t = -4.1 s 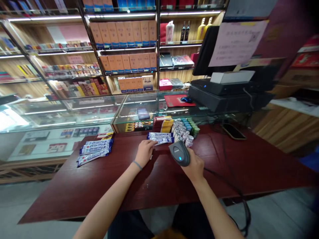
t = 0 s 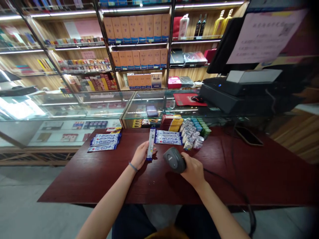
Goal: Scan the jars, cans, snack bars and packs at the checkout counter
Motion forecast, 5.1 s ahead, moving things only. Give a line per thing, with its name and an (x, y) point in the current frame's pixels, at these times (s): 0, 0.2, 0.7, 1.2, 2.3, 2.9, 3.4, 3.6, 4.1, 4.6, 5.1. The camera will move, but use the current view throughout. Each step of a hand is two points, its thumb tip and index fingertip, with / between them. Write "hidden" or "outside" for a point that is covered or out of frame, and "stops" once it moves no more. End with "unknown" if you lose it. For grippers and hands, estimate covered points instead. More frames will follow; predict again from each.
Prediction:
gray handheld barcode scanner: (175, 161) (182, 157) (197, 152) (198, 153) (174, 155) (162, 158) (163, 159) (164, 157) (169, 153) (167, 156) (175, 149)
blue and white snack bar: (151, 145) (153, 143) (168, 144) (170, 142) (168, 143) (168, 143) (168, 143) (168, 143) hidden hidden hidden
blue and white snack bar: hidden hidden hidden hidden hidden hidden (103, 148) (116, 135) (143, 143) (146, 144) (146, 140)
left hand: (150, 142)/(153, 143) (154, 143)/(155, 139) (167, 148)/(170, 144) (169, 144)/(172, 141) (120, 144)/(122, 137) (106, 146)/(109, 140) (109, 145)/(111, 143) (115, 136)/(116, 134) (149, 139)/(150, 137) (145, 138)/(150, 147) (146, 139)/(149, 138)
right hand: (183, 161)/(181, 154) (188, 158)/(187, 152) (198, 153)/(203, 149) (199, 153)/(204, 149) (181, 156)/(177, 149) (168, 158)/(163, 152) (169, 158)/(165, 152) (170, 157)/(166, 151) (175, 155)/(172, 147) (173, 157)/(170, 152) (178, 151)/(179, 145)

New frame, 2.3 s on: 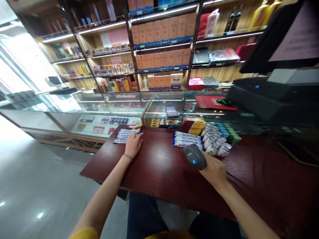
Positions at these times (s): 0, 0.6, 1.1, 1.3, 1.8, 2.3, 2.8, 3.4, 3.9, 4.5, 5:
gray handheld barcode scanner: (195, 157) (180, 159) (182, 160) (183, 158) (189, 154) (186, 157) (195, 152) (224, 145) (224, 145) (217, 146) (192, 145)
blue and white snack bar: hidden hidden (127, 141) (138, 131) (163, 141) (166, 143) (166, 139) (189, 141) (192, 136) (190, 136) hidden
left hand: (141, 140)/(143, 134) (128, 140)/(131, 135) (131, 139)/(133, 138) (138, 132)/(138, 130) (169, 138)/(169, 137) (165, 137)/(168, 146) (166, 138)/(169, 138) (184, 146)/(188, 142) (189, 138)/(191, 135) (180, 136)/(182, 133) (137, 134)/(138, 129)
right hand: (203, 160)/(199, 152) (188, 160)/(182, 153) (188, 160)/(185, 153) (189, 159)/(186, 152) (195, 157)/(192, 149) (193, 160)/(190, 154) (199, 155)/(201, 148) (221, 149)/(228, 143) (221, 148)/(228, 144) (217, 148)/(219, 144) (198, 146)/(195, 140)

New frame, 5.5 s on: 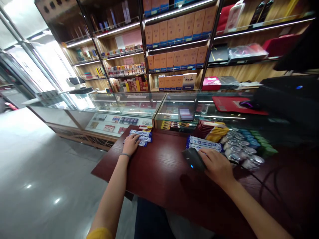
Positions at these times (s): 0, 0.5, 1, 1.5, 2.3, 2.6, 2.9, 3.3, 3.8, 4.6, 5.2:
gray handheld barcode scanner: (194, 161) (198, 166) (205, 156) (203, 156) (213, 149) (218, 147) (224, 145) (240, 144) (238, 145) (232, 147) (220, 152)
blue and white snack bar: (140, 139) (141, 135) (174, 135) (177, 140) (187, 136) (199, 142) (203, 140) (209, 142) (207, 142) hidden hidden
left hand: (139, 140)/(140, 136) (142, 136)/(143, 135) (173, 134)/(174, 136) (175, 139)/(176, 142) (182, 142)/(183, 137) (191, 146)/(195, 143) (199, 147)/(205, 144) (202, 147)/(208, 145) (190, 142)/(195, 140) (141, 137)/(143, 131) (142, 137)/(144, 135)
right hand: (206, 159)/(198, 153) (207, 163)/(202, 156) (208, 162)/(207, 150) (206, 164)/(205, 154) (212, 156)/(216, 148) (217, 155)/(221, 148) (223, 153)/(229, 146) (235, 149)/(242, 144) (234, 150)/(242, 144) (224, 153)/(235, 146) (216, 157)/(223, 150)

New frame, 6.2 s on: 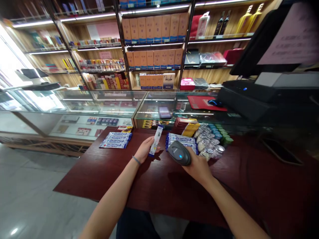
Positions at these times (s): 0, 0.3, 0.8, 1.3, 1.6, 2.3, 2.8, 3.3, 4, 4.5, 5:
gray handheld barcode scanner: (179, 153) (180, 153) (200, 143) (230, 136) (239, 135) (238, 136) (216, 138) (181, 150) (175, 156) (177, 156) (169, 160)
blue and white snack bar: (156, 141) (157, 140) (159, 138) (184, 138) (189, 139) (191, 138) (186, 138) hidden hidden hidden hidden
blue and white snack bar: hidden hidden (113, 147) (113, 147) (113, 147) (113, 147) (113, 147) (113, 147) (115, 147) (134, 140) (144, 147)
left hand: (156, 138)/(157, 139) (157, 139)/(158, 139) (158, 139)/(159, 135) (175, 141)/(178, 137) (180, 141)/(184, 139) (178, 140)/(182, 138) (146, 138)/(148, 134) (117, 143)/(120, 137) (115, 148)/(116, 145) (132, 142)/(134, 143) (144, 149)/(146, 143)
right hand: (184, 160)/(182, 149) (184, 160)/(183, 151) (197, 148)/(199, 140) (221, 141)/(224, 137) (229, 140)/(230, 137) (228, 141)/(230, 138) (209, 144)/(212, 139) (181, 154)/(182, 147) (177, 161)/(174, 152) (178, 161)/(175, 152) (175, 165)/(170, 153)

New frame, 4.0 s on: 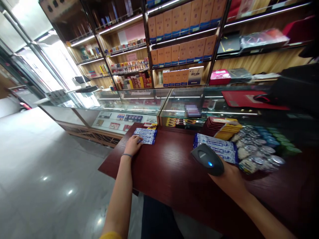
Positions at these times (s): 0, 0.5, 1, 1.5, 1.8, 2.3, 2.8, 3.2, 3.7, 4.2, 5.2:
gray handheld barcode scanner: (208, 160) (210, 160) (200, 162) (206, 159) (229, 152) (281, 147) (305, 146) (306, 146) (276, 147) (218, 142) (202, 153)
blue and white snack bar: (142, 142) (162, 137) (172, 145) (173, 144) (182, 137) (225, 142) (227, 142) (228, 142) (226, 141) hidden hidden
left hand: (142, 143)/(142, 140) (159, 139)/(160, 140) (172, 147)/(173, 141) (171, 145)/(173, 140) (178, 143)/(178, 135) (205, 146)/(211, 143) (211, 149)/(221, 148) (213, 149)/(221, 148) (184, 140)/(189, 133) (151, 135)/(153, 128) (150, 138)/(151, 138)
right hand: (210, 166)/(206, 155) (211, 165)/(208, 155) (207, 170)/(202, 156) (212, 166)/(208, 154) (229, 160)/(230, 148) (266, 153)/(281, 141) (284, 151)/(303, 140) (283, 150)/(299, 143) (260, 151)/(270, 143) (220, 147)/(220, 140) (205, 156)/(202, 150)

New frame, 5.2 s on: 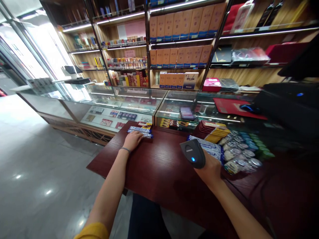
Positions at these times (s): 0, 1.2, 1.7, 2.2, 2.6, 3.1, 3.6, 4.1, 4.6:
gray handheld barcode scanner: (193, 153) (192, 149) (234, 139) (280, 141) (290, 143) (264, 141) (205, 146) (192, 152) (193, 151)
blue and white snack bar: (139, 136) (159, 138) (191, 135) (216, 144) (218, 144) (217, 142) hidden hidden hidden
blue and white snack bar: hidden (139, 134) (139, 134) (139, 134) (139, 134) (139, 134) (139, 134) (141, 136) (150, 129)
left hand: (144, 137)/(145, 137) (159, 137)/(161, 133) (182, 139)/(183, 134) (205, 148)/(210, 145) (207, 149)/(212, 147) (184, 137)/(187, 133) (150, 135)/(153, 129) (141, 137)/(143, 133) (148, 128)/(150, 130)
right hand: (197, 157)/(194, 151) (192, 156)/(195, 145) (227, 147)/(235, 137) (263, 145)/(272, 141) (271, 145)/(280, 140) (248, 144)/(251, 141) (200, 152)/(202, 144) (191, 157)/(190, 148) (192, 156)/(192, 147)

